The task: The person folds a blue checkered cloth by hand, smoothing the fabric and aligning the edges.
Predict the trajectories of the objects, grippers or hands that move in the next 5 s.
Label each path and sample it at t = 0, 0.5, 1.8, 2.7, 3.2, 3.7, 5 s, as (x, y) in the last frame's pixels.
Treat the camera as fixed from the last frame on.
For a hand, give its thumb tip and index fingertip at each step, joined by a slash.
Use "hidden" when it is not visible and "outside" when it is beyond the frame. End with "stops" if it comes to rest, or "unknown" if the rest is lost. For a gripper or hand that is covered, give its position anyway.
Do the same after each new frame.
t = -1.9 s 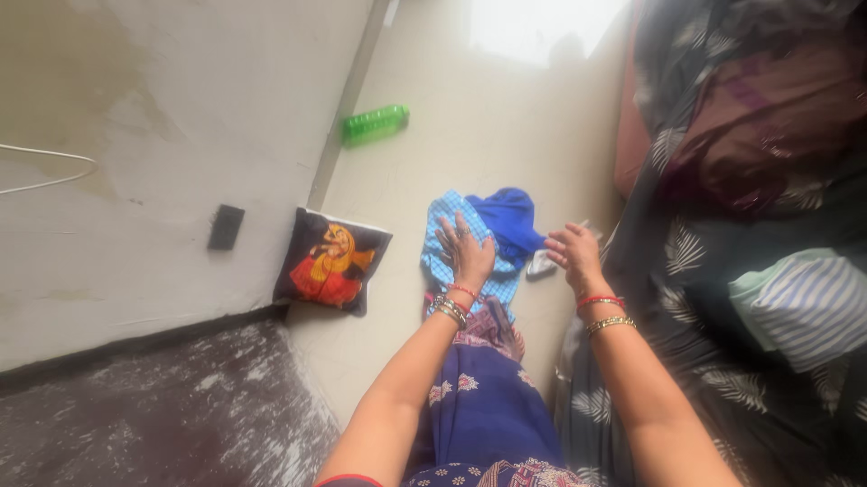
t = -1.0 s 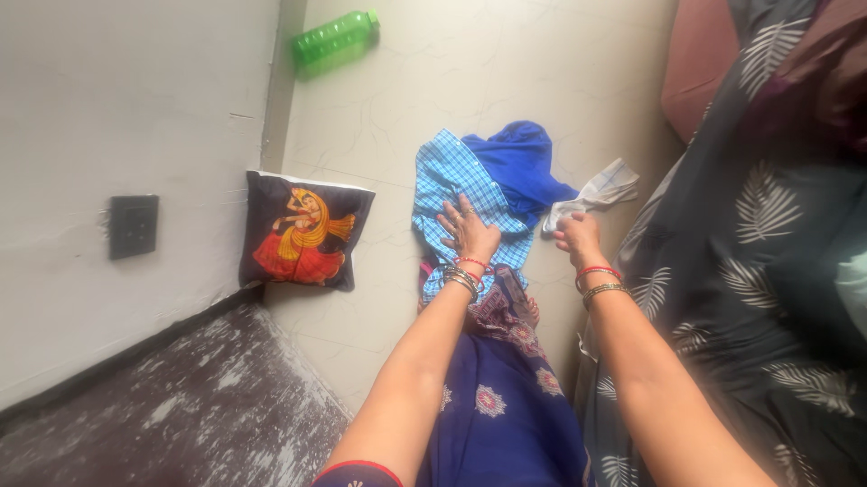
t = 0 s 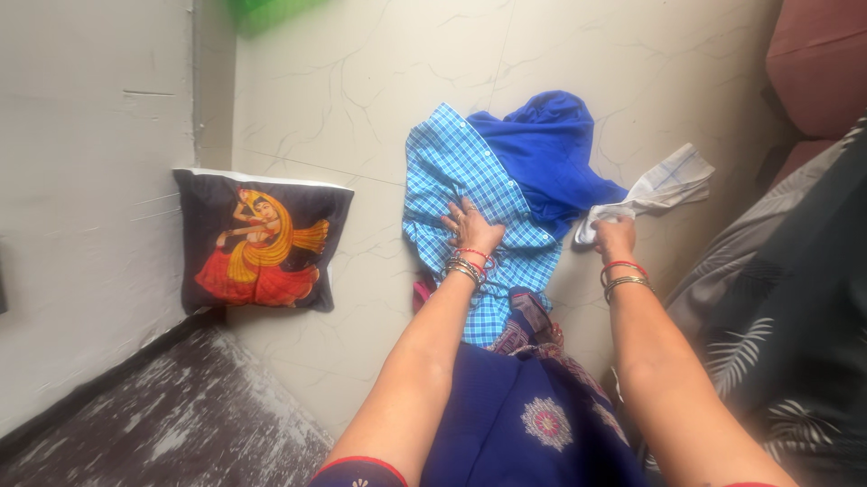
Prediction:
blue checkered shirt: (467, 203) (453, 223) outside hidden hidden hidden hidden
royal blue garment: (545, 156) (545, 156) (544, 429) hidden hidden hidden hidden
white handkerchief: (653, 189) (644, 193) (614, 486) hidden hidden hidden hidden
left hand: (503, 230)/(459, 197) (498, 243)/(476, 174) outside/(495, 423) (658, 476)/(610, 360) unknown
right hand: (592, 222)/(619, 214) (585, 233)/(619, 229) (542, 449)/(528, 441) outside unknown

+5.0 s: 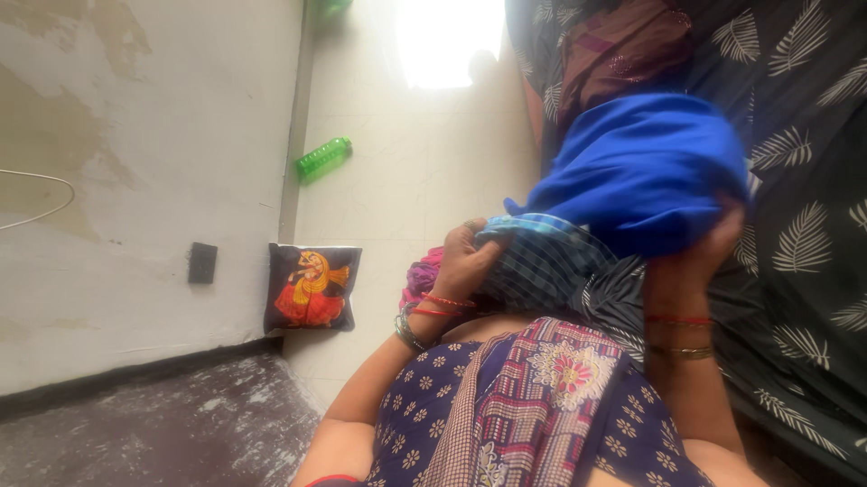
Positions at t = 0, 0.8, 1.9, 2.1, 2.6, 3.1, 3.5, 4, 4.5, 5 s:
blue checkered shirt: (542, 257) (512, 253) (505, 135) (525, 90) (419, 118) (448, 177) (437, 174) (431, 194) (477, 233) (463, 243)
royal blue garment: (643, 173) (761, 94) (670, 133) stops
white handkerchief: (749, 180) (757, 161) (672, 197) stops
left hand: (509, 237)/(511, 232) (492, 230)/(496, 233) (455, 173)/(411, 118) (489, 221)/(434, 156) (481, 180)/(477, 163) (431, 182)/(424, 155) (385, 180)/(404, 162) (341, 203)/(347, 191) (443, 234)/(445, 222) (442, 220)/(407, 161)
right hand: (729, 191)/(711, 162) outside/(858, 92) (575, 82)/(556, 67) (629, 8)/outside (446, 106)/(451, 105) (545, 176)/(552, 133) (490, 217)/(484, 195) (547, 137)/(538, 137) (514, 179)/(514, 177) (500, 193)/(484, 192)

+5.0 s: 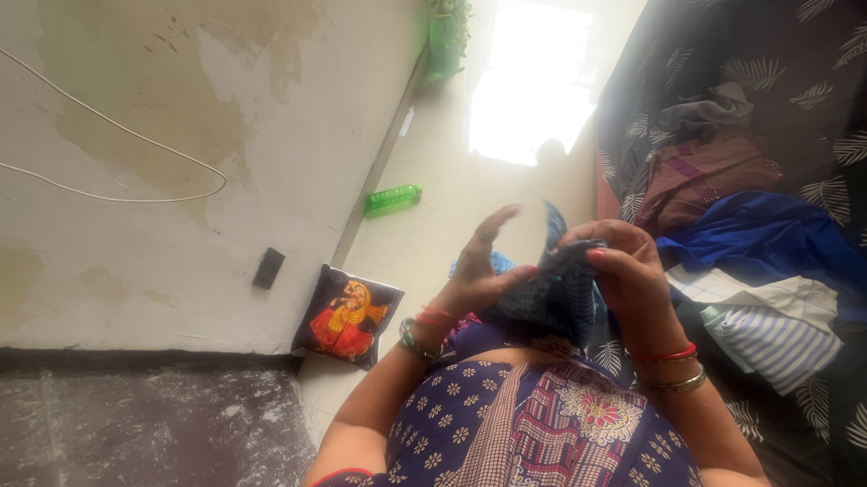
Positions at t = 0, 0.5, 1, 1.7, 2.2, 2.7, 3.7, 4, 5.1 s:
blue checkered shirt: (549, 291) (544, 294) (532, 259) (551, 259) (568, 269) (569, 263) (574, 260) (577, 257) (584, 216)
left hand: (530, 268)/(509, 211) (555, 287)/(570, 241) (524, 208)/(527, 196) (569, 227)/(555, 218) (519, 250)/(517, 245) (521, 240)/(522, 243) (525, 241)/(524, 237) (529, 246)/(526, 241) (510, 188)/(514, 184)
right hand: (597, 254)/(582, 250) (626, 273)/(603, 282) (621, 224)/(623, 221) (608, 213)/(605, 202) (643, 217)/(641, 212) (632, 227)/(631, 228) (637, 221)/(636, 222) (642, 219)/(640, 218) (690, 165)/(705, 158)

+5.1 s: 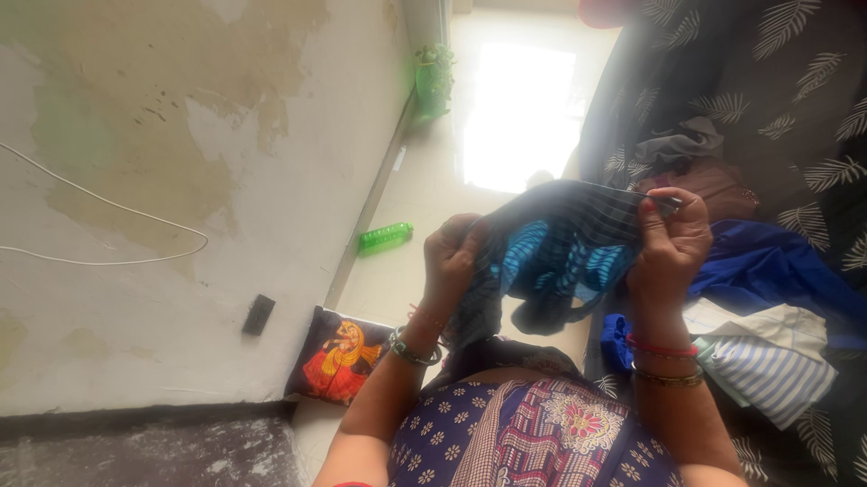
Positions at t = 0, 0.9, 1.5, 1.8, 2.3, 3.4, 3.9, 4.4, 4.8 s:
blue checkered shirt: (553, 250) (516, 287) (551, 277) (563, 258) (567, 254) (563, 253) (562, 279) (543, 284) (539, 284)
left hand: (483, 226)/(488, 222) (541, 220)/(543, 220) (539, 239)/(542, 230) (528, 256)/(536, 241) (524, 267)/(533, 263) (531, 285)/(533, 259) (516, 265)/(519, 255) (504, 259)/(492, 245) (515, 272)/(505, 260)
right hand: (644, 201)/(656, 195) (544, 245)/(560, 208) (579, 219)/(572, 214) (609, 210)/(605, 206) (620, 206)/(615, 199) (628, 210)/(627, 200) (621, 232)/(634, 219) (618, 242)/(613, 231) (575, 276)/(601, 195)

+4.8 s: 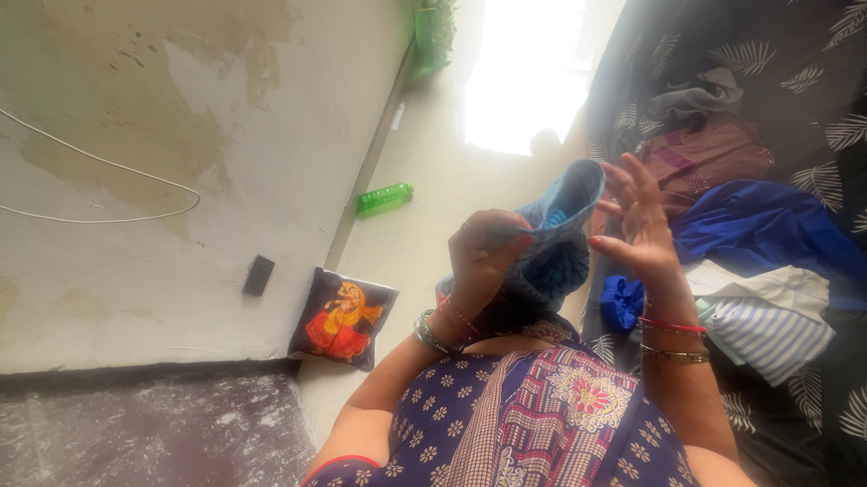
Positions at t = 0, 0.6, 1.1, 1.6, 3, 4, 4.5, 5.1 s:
blue checkered shirt: (553, 250) (549, 260) (554, 251) (556, 251) (549, 248) (538, 246) (545, 239) (561, 226)
left hand: (528, 237)/(518, 224) (514, 232)/(505, 222) (511, 220)/(503, 206) (511, 223)/(515, 215) (516, 208)/(515, 202) (544, 213)/(551, 205) (541, 216)/(539, 200) (534, 215)/(535, 206)
right hand: (592, 242)/(626, 153) (581, 225)/(583, 205) (588, 205)/(601, 193) (589, 206)/(597, 199) (597, 211)/(615, 184) (553, 238)/(561, 203) (585, 222)/(572, 205) (616, 203)/(610, 190)

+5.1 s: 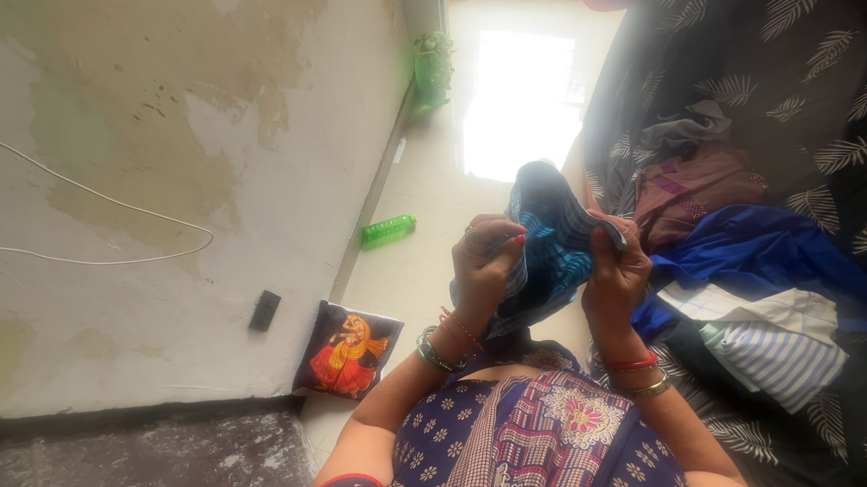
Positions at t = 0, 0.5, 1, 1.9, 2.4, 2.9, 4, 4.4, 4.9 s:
blue checkered shirt: (546, 250) (547, 253) (551, 253) (542, 254) (537, 248) (524, 242) (537, 263) (542, 260) (520, 275)
left hand: (521, 240)/(521, 232) (522, 239)/(517, 237) (524, 252)/(525, 238) (533, 255)/(540, 246) (534, 260)/(542, 248) (544, 267)/(545, 241) (518, 244)/(469, 190) (536, 259)/(535, 228) (533, 251)/(541, 232)
right hand: (596, 228)/(590, 216) (591, 235)/(596, 221) (592, 235)/(598, 222) (566, 249)/(559, 242) (556, 258)/(573, 225) (558, 260)/(555, 242) (592, 246)/(589, 227) (614, 224)/(616, 200) (537, 294)/(543, 214)

